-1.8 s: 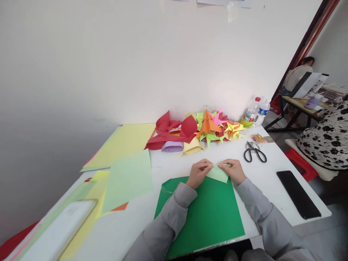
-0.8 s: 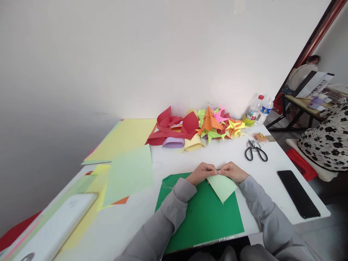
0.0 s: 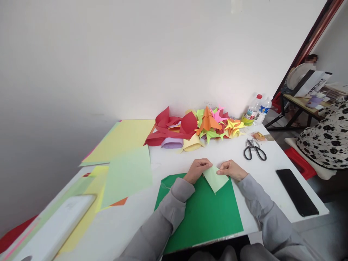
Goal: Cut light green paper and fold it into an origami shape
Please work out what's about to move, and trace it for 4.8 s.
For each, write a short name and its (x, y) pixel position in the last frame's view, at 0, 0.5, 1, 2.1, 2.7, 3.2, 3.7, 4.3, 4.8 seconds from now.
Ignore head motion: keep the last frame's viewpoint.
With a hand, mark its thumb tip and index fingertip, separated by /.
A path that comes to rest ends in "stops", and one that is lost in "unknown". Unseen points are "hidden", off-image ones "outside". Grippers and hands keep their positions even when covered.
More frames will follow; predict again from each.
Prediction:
folded light green paper: (216, 178) (215, 176) (217, 183) (216, 175) (216, 168) (217, 164) (217, 159) (221, 155) (216, 165)
left hand: (214, 165)/(213, 169) (212, 163)/(211, 168) (216, 168)/(214, 172) (215, 166)/(213, 169) (215, 165)/(213, 167) (217, 168)/(215, 170) (219, 171)/(215, 173) (219, 168)/(217, 174) (213, 162)/(211, 170)
right hand: (216, 174)/(221, 174) (218, 169)/(222, 173) (214, 170)/(217, 176) (215, 167)/(217, 173) (220, 160)/(220, 165) (223, 157)/(229, 168) (225, 156)/(230, 166) (228, 153)/(229, 164) (221, 158)/(224, 167)

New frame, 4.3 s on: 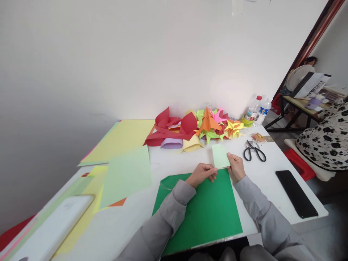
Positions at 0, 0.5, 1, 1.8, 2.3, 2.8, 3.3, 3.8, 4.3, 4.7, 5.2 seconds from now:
folded light green paper: (220, 156) (215, 166) (218, 162) (217, 165) (217, 167) (218, 173) (220, 173) (222, 177) (223, 181) (221, 183) (221, 180)
left hand: (218, 169)/(217, 175) (213, 162)/(210, 171) (210, 164)/(212, 157) (213, 165)/(212, 155) (211, 160)/(214, 156) (218, 171)/(217, 169) (219, 173)/(216, 176) (222, 179)/(215, 182) (222, 173)/(212, 181) (221, 173)/(216, 179) (220, 172)/(214, 178)
right hand: (228, 154)/(229, 165) (221, 159)/(224, 168) (222, 158)/(223, 167) (218, 161)/(218, 171) (219, 161)/(220, 163) (218, 164)/(218, 166) (222, 160)/(223, 166) (220, 162)/(222, 166) (217, 165)/(222, 170) (215, 168)/(219, 172) (220, 161)/(223, 167)

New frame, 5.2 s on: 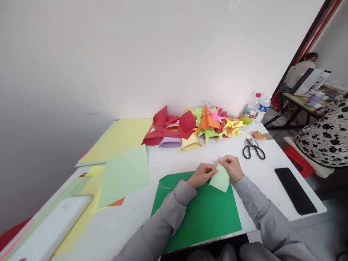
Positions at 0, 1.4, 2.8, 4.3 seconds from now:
folded light green paper: (220, 178) (221, 163) (217, 170) (216, 175)
left hand: (219, 170)/(213, 176) (215, 164)/(209, 172) (218, 168)/(218, 167) (219, 170)/(218, 170)
right hand: (219, 160)/(222, 165) (218, 162)/(219, 160) (214, 166)/(214, 165) (215, 164)/(221, 169)

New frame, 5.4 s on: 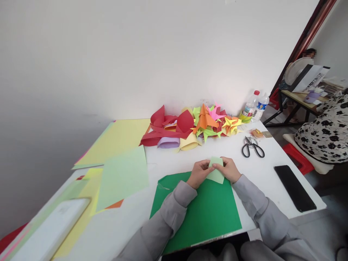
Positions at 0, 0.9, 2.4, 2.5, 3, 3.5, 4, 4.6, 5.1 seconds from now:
folded light green paper: (216, 170) (216, 169) (219, 165) (219, 165) (221, 163) (223, 162) (223, 162) (222, 162) (220, 166)
right hand: (213, 165)/(217, 167) (213, 167)/(211, 164) (215, 163)/(215, 163) (216, 162)/(216, 161) (219, 158)/(219, 158) (224, 154)/(224, 155) (228, 150)/(230, 158) (228, 150)/(228, 155) (224, 154)/(224, 157)

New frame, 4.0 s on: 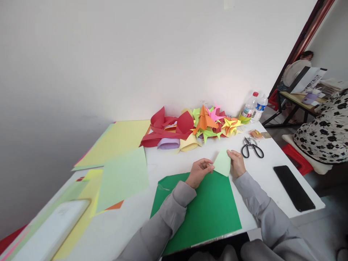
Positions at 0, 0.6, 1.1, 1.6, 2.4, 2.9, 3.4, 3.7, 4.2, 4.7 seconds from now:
folded light green paper: (222, 162) (222, 163) (219, 166) (219, 174) (217, 174) (216, 172) (215, 169) (213, 172) (209, 176) (208, 175)
left hand: (215, 167)/(212, 164) (216, 167)/(212, 165) (217, 168)/(214, 167) (218, 172)/(215, 174) (216, 168)/(214, 171) (215, 167)/(214, 168) (213, 164)/(214, 160) (212, 164)/(212, 162) (211, 163)/(207, 163) (213, 166)/(209, 159)
right hand: (227, 151)/(230, 158) (227, 151)/(228, 155) (224, 154)/(224, 158) (218, 160)/(219, 163) (220, 157)/(223, 165) (218, 158)/(224, 167) (217, 160)/(220, 170) (214, 164)/(217, 172) (211, 170)/(217, 178) (211, 170)/(218, 180)

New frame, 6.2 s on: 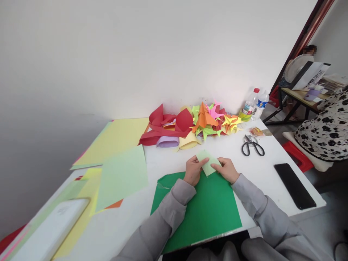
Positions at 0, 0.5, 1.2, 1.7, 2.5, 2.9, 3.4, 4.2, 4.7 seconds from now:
left hand: (209, 159)/(207, 154) (215, 165)/(213, 160) (215, 165)/(213, 160) (212, 163)/(211, 161) (206, 161)/(208, 161) (203, 159)/(205, 155) (210, 161)/(208, 164) (202, 154)/(200, 162) (202, 153)/(203, 157)
right hand: (211, 165)/(214, 168) (215, 159)/(221, 163) (213, 162)/(216, 164) (213, 164)/(215, 161) (211, 166)/(215, 172) (211, 170)/(211, 168) (207, 173)/(208, 169) (207, 177)/(209, 174) (207, 176)/(209, 174)

